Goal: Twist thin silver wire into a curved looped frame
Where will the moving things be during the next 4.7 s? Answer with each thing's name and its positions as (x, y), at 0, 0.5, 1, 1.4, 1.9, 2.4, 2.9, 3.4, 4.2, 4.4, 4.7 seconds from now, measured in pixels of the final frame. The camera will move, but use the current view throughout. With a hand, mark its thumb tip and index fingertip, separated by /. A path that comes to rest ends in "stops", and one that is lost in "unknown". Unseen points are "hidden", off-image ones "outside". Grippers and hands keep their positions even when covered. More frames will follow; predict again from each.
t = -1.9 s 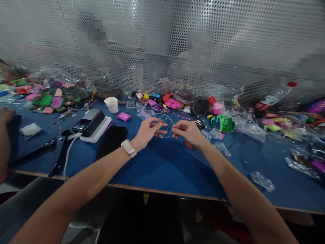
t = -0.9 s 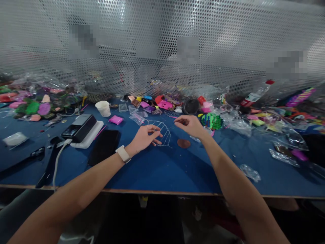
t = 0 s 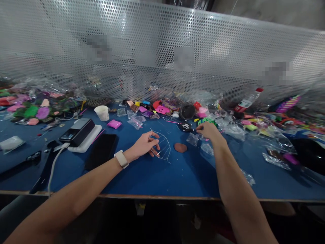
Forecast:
leaf-shaped silver wire frame: (161, 146) (161, 147) (162, 146) (160, 142) (159, 141) (153, 136) (151, 133) (152, 131) (154, 128) stops
thin silver wire strand: hidden hidden (218, 115) (185, 119) (170, 123) (175, 123) (176, 123) (172, 123) (175, 131) (172, 131) (170, 130)
left hand: (163, 140)/(160, 138) (162, 140)/(160, 139) (162, 140)/(160, 138) (157, 137)/(156, 134) (157, 135)/(157, 132) (150, 128)/(148, 128) (147, 127)/(147, 127) (148, 125)/(146, 125) (148, 122)/(145, 125) (148, 122)/(146, 125) (149, 123)/(148, 122)
right hand: (198, 131)/(195, 131) (197, 129)/(194, 130) (226, 106)/(226, 106) (195, 110)/(194, 111) (173, 123)/(171, 124) (180, 120)/(179, 121) (182, 118)/(181, 118) (176, 121)/(175, 121) (184, 113)/(185, 116) (179, 115)/(182, 119) (175, 122)/(173, 120)

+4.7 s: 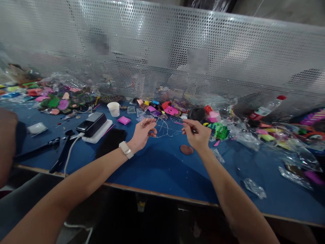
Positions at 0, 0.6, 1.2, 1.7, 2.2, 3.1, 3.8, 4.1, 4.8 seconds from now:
leaf-shaped silver wire frame: (161, 127) (162, 128) (159, 128) (160, 131) (161, 129) (159, 133) (162, 136) (162, 137) (165, 139)
thin silver wire strand: (178, 131) (180, 134) (172, 132) (174, 132) (173, 134) (171, 137) hidden hidden hidden
left hand: (158, 122)/(156, 121) (157, 124)/(157, 123) (154, 124)/(153, 122) (155, 129)/(156, 124) (155, 124)/(154, 122) (158, 121)/(156, 124) (160, 125)/(161, 124) (161, 126)/(161, 125) (163, 130)/(164, 127)
right hand: (184, 123)/(182, 122) (189, 123)/(186, 119) (173, 132)/(174, 118) (179, 127)/(181, 115) (181, 126)/(182, 116) (180, 131)/(179, 122) (182, 131)/(181, 122) (183, 131)/(181, 121) (186, 129)/(185, 119)

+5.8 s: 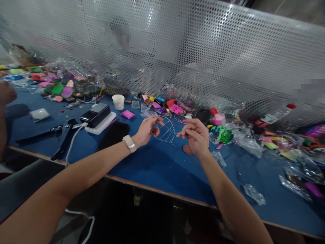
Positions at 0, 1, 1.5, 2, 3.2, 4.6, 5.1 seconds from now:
leaf-shaped silver wire frame: (166, 130) (166, 130) (167, 128) (166, 123) (171, 129) (162, 139) (161, 139)
thin silver wire strand: (176, 134) (174, 133) (176, 130) (172, 122) hidden hidden hidden
black long-handled wire cutters: (60, 135) (60, 135) (60, 135) (60, 135) (60, 135) (29, 138) (26, 120)
left hand: (157, 117)/(161, 120) (159, 118)/(164, 123) (163, 118)/(164, 122) (164, 119)/(163, 120) (162, 121)/(159, 126) (168, 129)/(168, 133) (168, 129)/(164, 135)
right hand: (185, 130)/(184, 122) (182, 129)/(180, 124) (184, 125)/(183, 120) (173, 128)/(174, 123) (183, 124)/(182, 121) (35, 144)/(41, 138) unknown

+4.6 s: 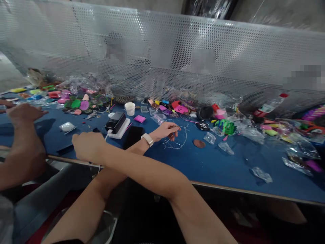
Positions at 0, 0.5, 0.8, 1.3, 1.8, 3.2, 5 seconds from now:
leaf-shaped silver wire frame: (176, 137) (175, 137) (173, 136) (169, 136) (163, 133) (172, 134) hidden
black long-handled wire cutters: (71, 147) (76, 132) (80, 120) (208, 110) (203, 124) (184, 126) (103, 151)
left hand: (180, 128)/(181, 131) (180, 128)/(177, 133) (177, 127)/(177, 131) (174, 127)/(171, 129) (167, 126)/(167, 126) (176, 129)/(181, 118) unknown

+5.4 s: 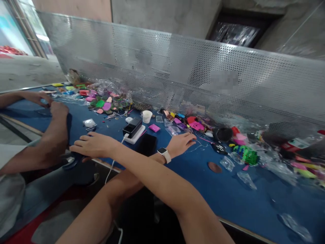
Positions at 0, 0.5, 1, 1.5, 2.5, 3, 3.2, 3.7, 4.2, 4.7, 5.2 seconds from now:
leaf-shaped silver wire frame: (192, 144) (193, 145) (192, 147) (197, 156) (195, 154) (194, 151) (192, 150) (195, 146) (193, 146) (190, 146) (192, 152)
black long-handled wire cutters: (75, 159) (90, 157) (98, 154) stops
left hand: (196, 142)/(195, 141) (196, 143)/(198, 142) (191, 132)/(190, 134) (204, 147)/(201, 144) (205, 145)/(197, 144) (202, 141)/(195, 141) (200, 139)/(193, 140) (197, 137)/(189, 137) (196, 135)/(189, 137) (193, 135)/(192, 137) (197, 143)/(191, 148)
right hand: (84, 151)/(72, 152) (94, 161)/(82, 154) (192, 131)/(186, 129) (205, 145)/(200, 142) (200, 139)/(200, 141) (200, 140)/(199, 140) (194, 141)/(194, 142) (221, 128)/(212, 131) (203, 135)/(193, 140) (200, 135)/(202, 132) (197, 142)/(190, 140)

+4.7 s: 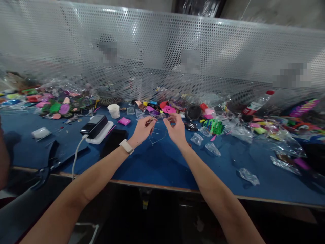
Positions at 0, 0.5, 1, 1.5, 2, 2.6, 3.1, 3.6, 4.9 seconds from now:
leaf-shaped silver wire frame: (158, 131) (160, 137) stops
left hand: (158, 120)/(158, 122) (162, 127)/(158, 133) (162, 129)/(163, 132) (163, 127)/(162, 128) (161, 128)/(160, 129) (162, 129)/(162, 130) stops
right hand: (164, 118)/(168, 115) (163, 126)/(157, 125) (163, 127)/(158, 125) (165, 125)/(158, 123) (163, 125)/(160, 125) (164, 126)/(164, 122) (165, 127)/(165, 124) (166, 132)/(164, 126) (163, 127)/(162, 128)

